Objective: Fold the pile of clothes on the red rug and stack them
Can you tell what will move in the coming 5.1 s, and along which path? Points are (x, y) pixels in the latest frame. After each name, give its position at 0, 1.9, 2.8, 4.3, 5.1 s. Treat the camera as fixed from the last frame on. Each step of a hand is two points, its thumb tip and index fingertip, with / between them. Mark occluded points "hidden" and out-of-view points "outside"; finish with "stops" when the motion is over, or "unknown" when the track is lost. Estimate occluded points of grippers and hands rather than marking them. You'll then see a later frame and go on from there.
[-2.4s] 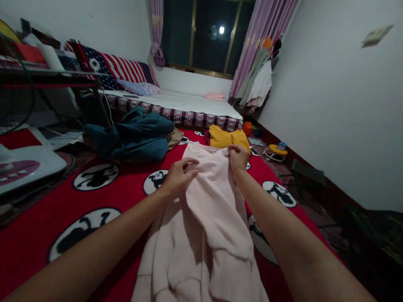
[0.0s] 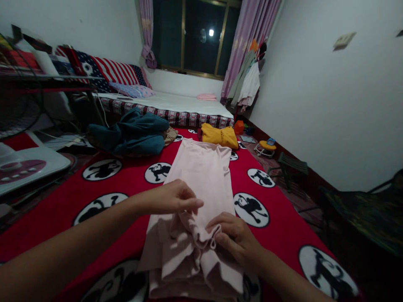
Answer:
pale pink printed sweatshirt: (196, 206) (203, 194) (200, 192) (201, 203) (199, 203)
left hand: (205, 205)/(200, 213) (196, 163)/(198, 157) (210, 174)/(211, 164) (193, 161)/(192, 153) (156, 201)/(180, 205)
right hand: (216, 234)/(208, 242) (226, 154)/(226, 149) (222, 150)/(223, 149) (190, 190)/(188, 180) (230, 230)/(213, 223)

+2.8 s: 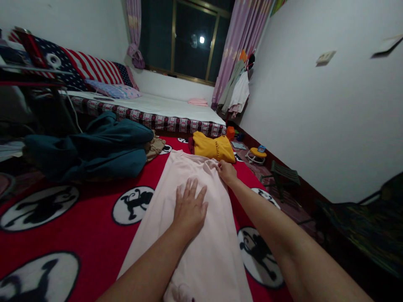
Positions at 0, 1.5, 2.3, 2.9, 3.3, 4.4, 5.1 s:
pale pink printed sweatshirt: (192, 225) (195, 251) (193, 262) (194, 252) (206, 299) (197, 197) (197, 196)
left hand: (205, 203)/(207, 188) (184, 185)/(182, 174) (124, 266)/(162, 272) (144, 281)/(168, 293) outside (154, 224)/(153, 216) (151, 213)/(149, 218)
right hand: (219, 166)/(219, 165) (180, 237)/(177, 216) outside/(215, 299) outside/(201, 295) outside (241, 232)/(243, 223) (240, 221)/(240, 227)

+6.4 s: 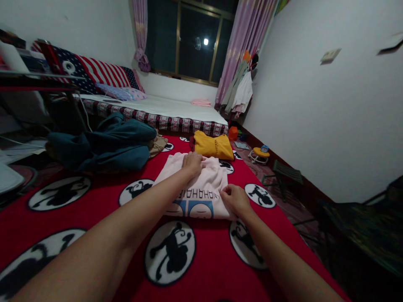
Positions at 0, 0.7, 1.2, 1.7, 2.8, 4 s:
left hand: (206, 164)/(203, 161) (197, 158)/(202, 153) (172, 152)/(179, 148) (178, 153)/(180, 154) (194, 169)/(192, 158) (172, 185)/(170, 176)
right hand: (221, 191)/(222, 195) (213, 180)/(210, 169) (191, 182)/(195, 172) (192, 181)/(200, 170) (201, 171)/(205, 161) (211, 182)/(214, 178)

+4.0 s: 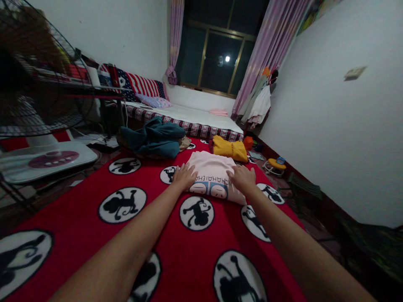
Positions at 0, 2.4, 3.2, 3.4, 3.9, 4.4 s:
pale pink printed sweatshirt: (213, 176) (218, 185) (219, 186) (219, 182) (220, 184) (217, 183)
left hand: (197, 173)/(194, 167) (231, 216)/(234, 214) (181, 184)/(184, 183) (184, 186)/(184, 187) (183, 180)/(184, 181) (196, 173)/(193, 164)
right hand: (228, 174)/(230, 172) (248, 186)/(250, 185) (242, 173)/(243, 164) (206, 190)/(208, 189) (207, 197)/(206, 200) (224, 194)/(223, 184)

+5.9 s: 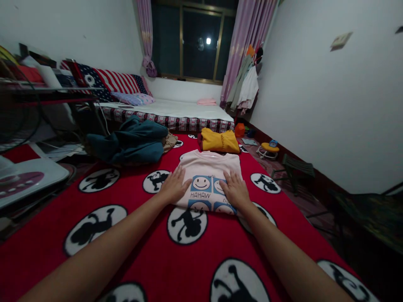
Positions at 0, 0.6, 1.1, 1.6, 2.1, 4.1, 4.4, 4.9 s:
pale pink printed sweatshirt: (208, 182) (209, 185) (211, 188) (211, 183) (210, 183) (218, 134) (219, 134) (221, 135)
left hand: (191, 180)/(185, 170) (206, 168)/(205, 157) (198, 158)/(194, 154) (189, 170)/(184, 164) (182, 179)/(177, 176) (197, 175)/(200, 169) stops
right hand: (220, 182)/(225, 172) (211, 169)/(211, 158) (222, 161)/(223, 157) (229, 173)/(237, 169) (235, 180)/(244, 178) (223, 127)/(227, 130) (234, 133)/(233, 133) (206, 149)/(205, 144)

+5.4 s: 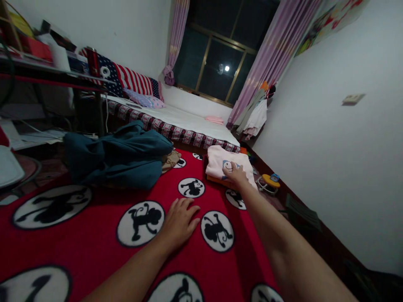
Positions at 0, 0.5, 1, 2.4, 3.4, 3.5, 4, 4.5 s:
dark teal garment: (120, 158) (120, 158) (119, 154) (189, 268) (197, 259) (196, 258) (185, 231) (176, 271)
left hand: (197, 219)/(201, 210) (192, 217)/(195, 214) (149, 162)/(152, 138) (89, 258)/(113, 232) (171, 191)/(191, 187) (170, 194)/(183, 192) (159, 176)/(166, 167) (121, 277)/(130, 241)
right hand: (223, 172)/(229, 165) (201, 216)/(208, 202) (204, 220)/(207, 209) (248, 233)/(240, 235) outside/(99, 279) outside/(112, 274) (248, 241)/(235, 236) (230, 288)/(232, 253)

